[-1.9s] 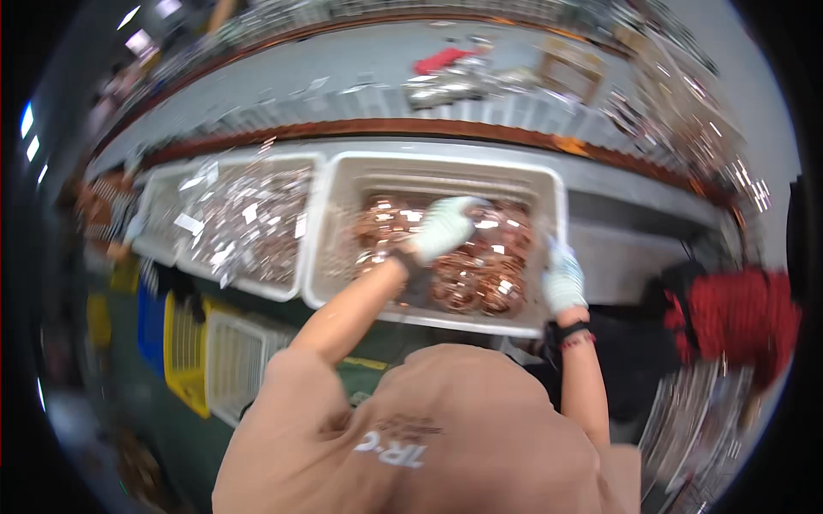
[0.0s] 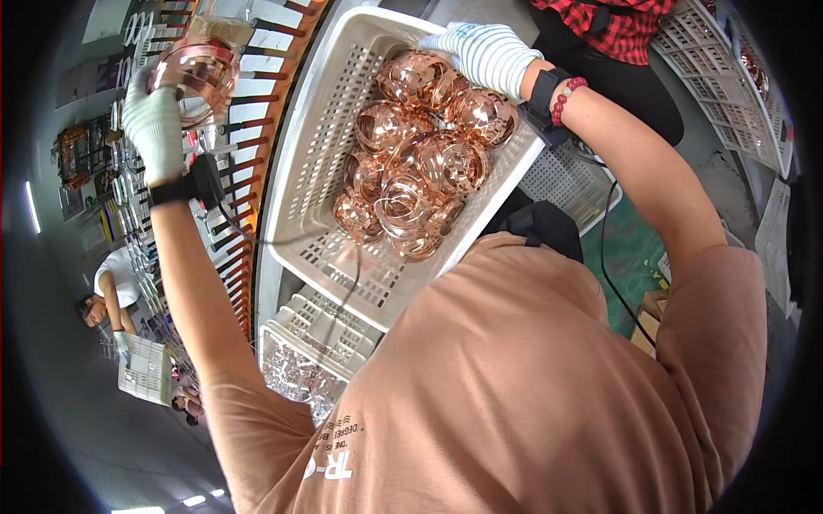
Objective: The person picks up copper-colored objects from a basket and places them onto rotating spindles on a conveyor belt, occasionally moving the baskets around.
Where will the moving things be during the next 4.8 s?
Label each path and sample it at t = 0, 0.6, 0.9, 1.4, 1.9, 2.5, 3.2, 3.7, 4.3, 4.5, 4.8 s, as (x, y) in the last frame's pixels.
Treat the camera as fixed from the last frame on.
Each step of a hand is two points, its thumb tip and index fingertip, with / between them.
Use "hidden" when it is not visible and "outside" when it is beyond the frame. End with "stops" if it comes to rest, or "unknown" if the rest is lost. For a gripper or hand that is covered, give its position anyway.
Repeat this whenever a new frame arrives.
white plastic basket of copper rings: hidden (367, 186) (380, 180) (377, 174) (390, 169) (385, 188) (387, 221) (397, 196) (400, 209) (398, 216) (396, 207)
shiny copper ring piece: (193, 81) (370, 169) hidden hidden hidden hidden hidden hidden hidden hidden hidden
shiny copper ring piece: hidden hidden (204, 37) (174, 83) outside (333, 114) hidden hidden hidden hidden hidden
left hand: (174, 72)/(168, 57) (388, 147)/(378, 124) (239, 86)/(236, 76) (175, 88)/(174, 73) outside (299, 113)/(311, 93) (321, 298)/(317, 277) (478, 325)/(474, 318) (459, 369)/(463, 361) (375, 368)/(374, 363) (290, 405)/(286, 389)

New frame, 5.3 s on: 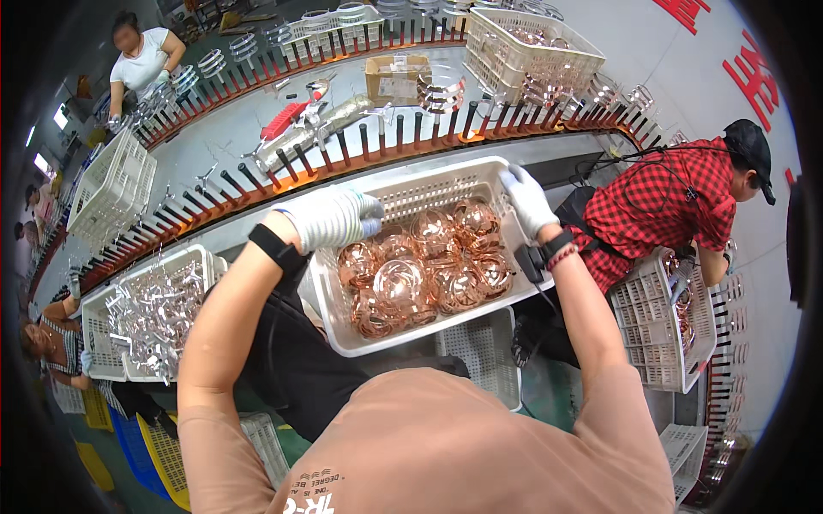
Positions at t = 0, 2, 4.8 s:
white plastic basket of copper rings: (418, 257) (430, 222) (415, 255)
shiny copper ring piece: (441, 94) (526, 72) (558, 84)
left hand: (376, 226)/(376, 214) (311, 200)/(308, 196) (350, 228)/(348, 226)
right hand: (503, 173)/(507, 169) (538, 83)/(535, 80) (540, 63)/(543, 60)

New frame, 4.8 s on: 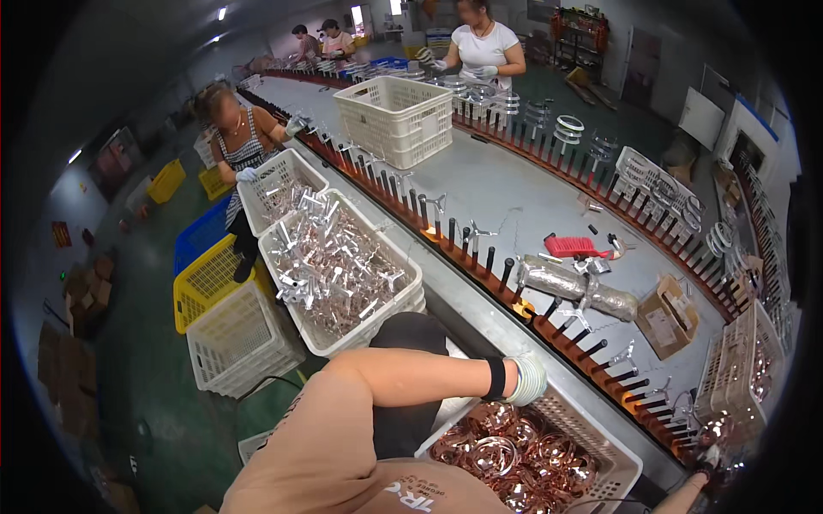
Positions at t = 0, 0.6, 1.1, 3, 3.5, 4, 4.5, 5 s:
white plastic basket of copper rings: (527, 456) (539, 440) (544, 432) (546, 436) (553, 441) (537, 464) (535, 460) (535, 456)
shiny copper ring piece: (715, 434) (604, 434) (507, 380) hidden hidden hidden hidden hidden
shiny copper ring piece: hidden hidden hidden (676, 397) (700, 399) (692, 412) (725, 444) (718, 423)
left hand: (522, 395)/(523, 391) (543, 349)/(546, 338) (539, 351)/(541, 343) (531, 361)/(535, 352) (533, 360)/(537, 351) (523, 392)/(523, 385) (538, 397)/(539, 391) (540, 396)/(541, 392)
right hand: (727, 397)/(731, 395) (622, 436)/(631, 416) (519, 385)/(533, 377) (694, 403)/(696, 396) (718, 397)/(712, 387) (712, 398)/(703, 395) (723, 403)/(728, 389) (720, 415)/(722, 409)

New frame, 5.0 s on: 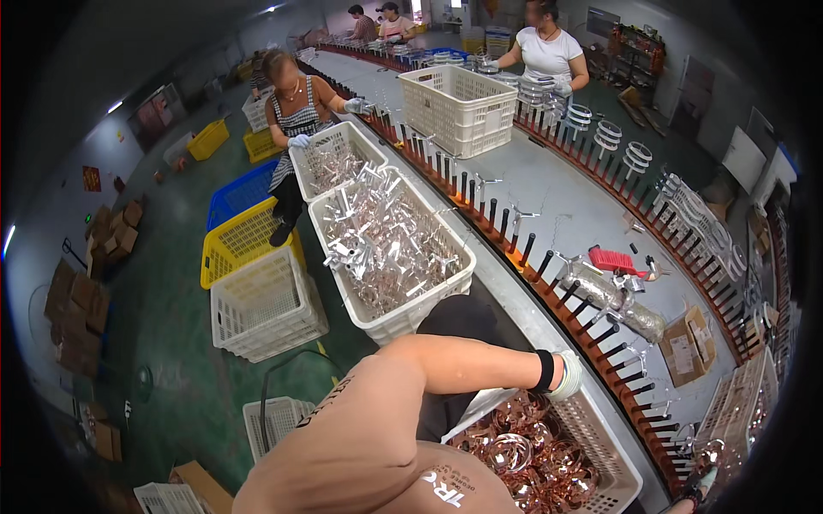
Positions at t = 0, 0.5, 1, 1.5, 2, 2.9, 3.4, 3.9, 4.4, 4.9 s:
white plastic basket of copper rings: (538, 452) (528, 466) (553, 437) (562, 432) (567, 437) (560, 435) (572, 441) (549, 463) (548, 451) (545, 462)
shiny copper ring piece: (711, 459) (700, 468) (512, 435) (533, 388) hidden hidden hidden hidden hidden hidden
shiny copper ring piece: hidden hidden hidden hidden (689, 407) (696, 425) (709, 419) hidden (714, 459) (672, 451)
left hand: (554, 391)/(555, 387) (547, 402)/(547, 398) (562, 338)/(564, 329) (560, 339)/(569, 332) (565, 344)/(571, 336) (548, 348)/(551, 340) (561, 356)/(564, 348) (550, 384)/(551, 379) (572, 392)/(572, 389) (578, 400)/(579, 397)
right hand: (715, 450)/(717, 445) (703, 472)/(709, 468) (523, 428)/(521, 419) (543, 398)/(551, 389) (707, 408)/(689, 406) (707, 428)/(695, 432) (717, 431)/(728, 421) unknown

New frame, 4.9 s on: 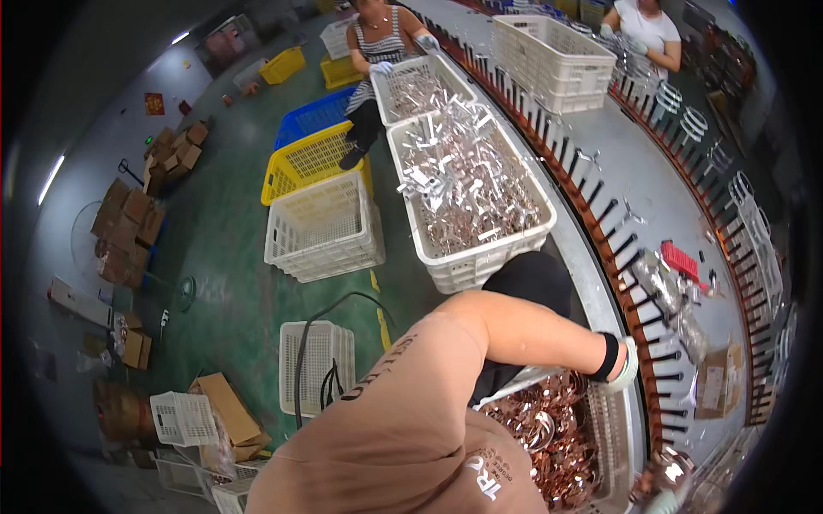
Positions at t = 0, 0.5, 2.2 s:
white plastic basket of copper rings: (556, 439) (581, 424) (587, 472)
shiny copper ring piece: (666, 473) (574, 381) hidden
left hand: (605, 384)/(607, 381) (618, 345)/(621, 334) (718, 410)/(715, 410)
right hand: (662, 392)/(669, 378) (583, 382)/(592, 377) outside

